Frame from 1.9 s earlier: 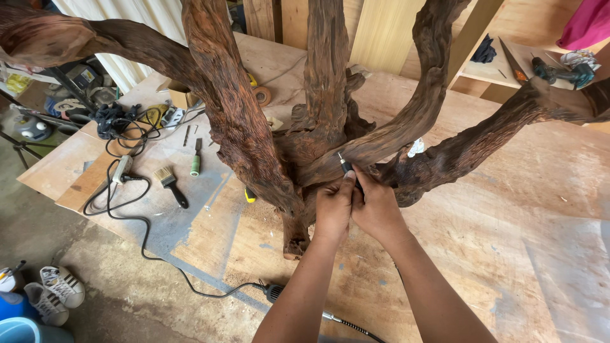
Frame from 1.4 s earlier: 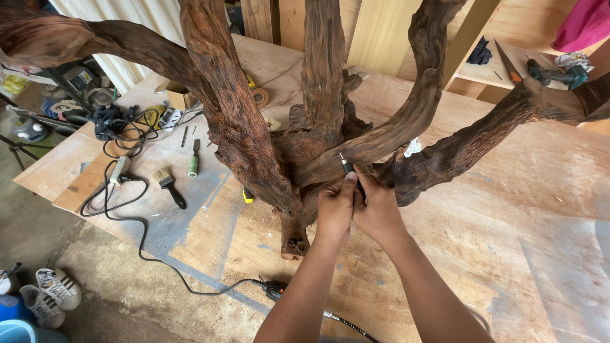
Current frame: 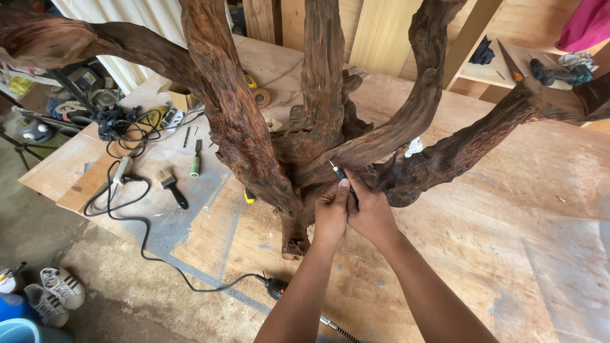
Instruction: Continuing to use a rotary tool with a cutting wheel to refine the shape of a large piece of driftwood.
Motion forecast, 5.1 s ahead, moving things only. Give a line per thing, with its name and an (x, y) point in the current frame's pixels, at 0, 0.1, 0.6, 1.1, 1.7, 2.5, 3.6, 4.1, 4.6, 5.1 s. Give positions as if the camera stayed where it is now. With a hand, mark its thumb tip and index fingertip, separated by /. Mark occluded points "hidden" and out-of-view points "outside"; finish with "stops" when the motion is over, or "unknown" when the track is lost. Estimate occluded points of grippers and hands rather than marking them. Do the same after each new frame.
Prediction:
black flex-shaft rotary tool with cutting wheel: (340, 174) (341, 174) (347, 172) (379, 171) (363, 175) (353, 181) (364, 177) (363, 177) (364, 176) (355, 185)
left hand: (348, 178)/(359, 185) (348, 178)/(360, 185) (354, 177)/(364, 183) (383, 176)/(392, 176) (369, 181)/(378, 179) (361, 187)/(370, 195) (366, 185)/(376, 191) (369, 183)/(378, 183) (371, 183)/(379, 179) (362, 190)/(371, 196)
right hand: (348, 191)/(340, 165) (348, 189)/(341, 164) (352, 188)/(346, 165) (382, 185)/(379, 165) (370, 187)/(366, 170) (360, 194)/(355, 175) (371, 189)/(366, 169) (370, 188)/(365, 171) (371, 187)/(367, 169) (361, 197)/(355, 179)

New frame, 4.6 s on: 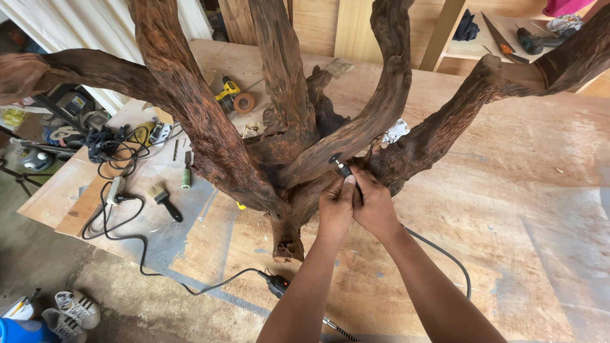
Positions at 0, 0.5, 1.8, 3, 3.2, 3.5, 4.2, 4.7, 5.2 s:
black flex-shaft rotary tool with cutting wheel: (345, 171) (337, 181) (340, 178) (333, 180) (332, 181) (331, 184) (335, 181) (327, 183) (331, 180)
left hand: (352, 177)/(360, 173) (345, 185)/(354, 190) (345, 182)/(355, 189) (341, 184)/(351, 188) (342, 185)/(351, 190) (337, 189)/(346, 194) (342, 185)/(352, 188) (337, 186)/(346, 193) (339, 183)/(348, 185)
right hand: (354, 182)/(347, 164) (346, 192)/(338, 175) (347, 188)/(339, 170) (341, 193)/(334, 175) (341, 194)/(333, 176) (337, 195)/(329, 178) (343, 193)/(334, 175) (338, 196)/(327, 178) (341, 192)/(332, 174)

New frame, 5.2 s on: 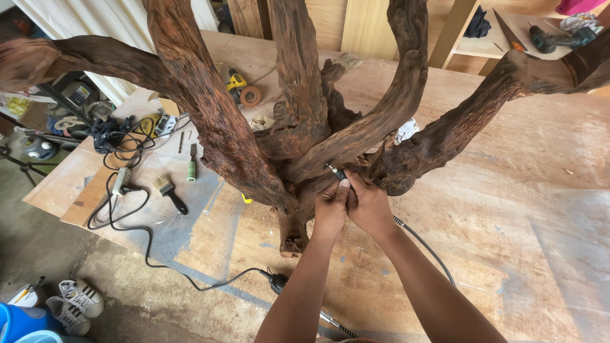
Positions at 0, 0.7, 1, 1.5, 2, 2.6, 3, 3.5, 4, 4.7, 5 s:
left hand: (349, 179)/(358, 181) (345, 183)/(353, 186) (342, 181)/(351, 185) (339, 183)/(348, 186) (345, 179)/(354, 182) (342, 181)/(349, 191) (346, 182)/(354, 179) (341, 183)/(351, 187) (345, 181)/(353, 190) (343, 181)/(352, 184) (349, 178)/(357, 179)

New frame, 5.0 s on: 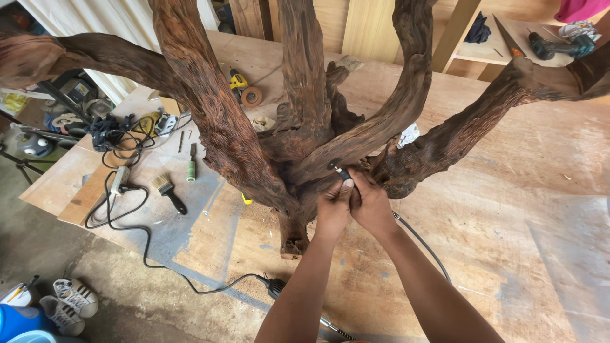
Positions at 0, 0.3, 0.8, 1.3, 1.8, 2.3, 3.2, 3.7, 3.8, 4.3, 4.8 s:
black flex-shaft rotary tool with cutting wheel: (344, 174) (341, 176) (336, 176) (329, 180) (324, 185) (314, 188) stops
left hand: (351, 181)/(360, 182) (347, 181)/(356, 185) (343, 179)/(353, 184) (338, 183)/(346, 181) (332, 189)/(339, 187) (322, 191)/(331, 191) (326, 193)/(333, 190) (322, 193)/(331, 190) (320, 192)/(329, 190) (320, 196)/(328, 195) (322, 193)/(332, 194)
right hand: (352, 185)/(343, 168) (348, 187)/(340, 169) (347, 189)/(339, 170) (340, 191)/(329, 175) (336, 195)/(325, 180) (324, 199)/(316, 182) (327, 195)/(320, 180) (324, 196)/(315, 182) stops

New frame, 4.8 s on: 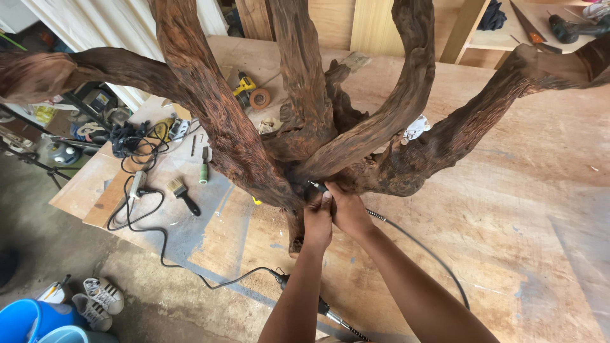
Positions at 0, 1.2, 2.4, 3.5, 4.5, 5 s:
left hand: (329, 193)/(339, 194) (338, 189)/(347, 196) (338, 192)/(347, 194) (340, 186)/(348, 181) (339, 187)/(350, 192) (338, 186)/(348, 193)
right hand: (329, 196)/(321, 184) (339, 195)/(328, 183) (340, 194)/(328, 182) (345, 188)/(329, 176) stops

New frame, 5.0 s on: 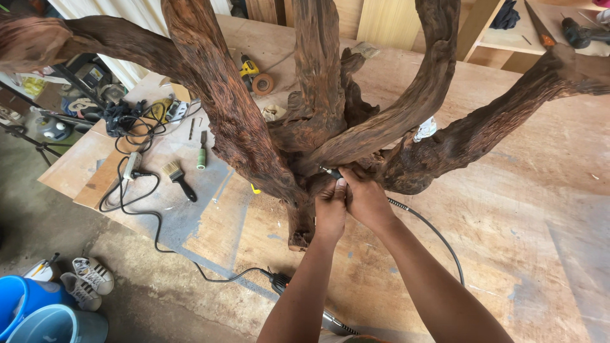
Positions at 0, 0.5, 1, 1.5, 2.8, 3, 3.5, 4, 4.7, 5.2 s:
black flex-shaft rotary tool with cutting wheel: (335, 173) (337, 172) (339, 173) (339, 173) (350, 212) (357, 232) (338, 260) (325, 276) (406, 279) (442, 283)
left hand: (342, 179)/(352, 187) (346, 175)/(356, 184) (347, 174)/(357, 184) (346, 177)/(356, 185) (327, 250)/(334, 235) (318, 289)/(326, 285) (295, 296)/(292, 279) (295, 294)/(290, 282) (303, 297)/(310, 275) (304, 290)/(311, 272)
right hand: (349, 186)/(336, 169) (348, 184)/(336, 165) (348, 181)/(336, 166) (346, 181)/(336, 166) (353, 220)/(346, 207) (360, 241)/(354, 233) (342, 267)/(333, 260) (332, 284)/(322, 273) (415, 286)/(405, 269) (469, 312)/(450, 270)

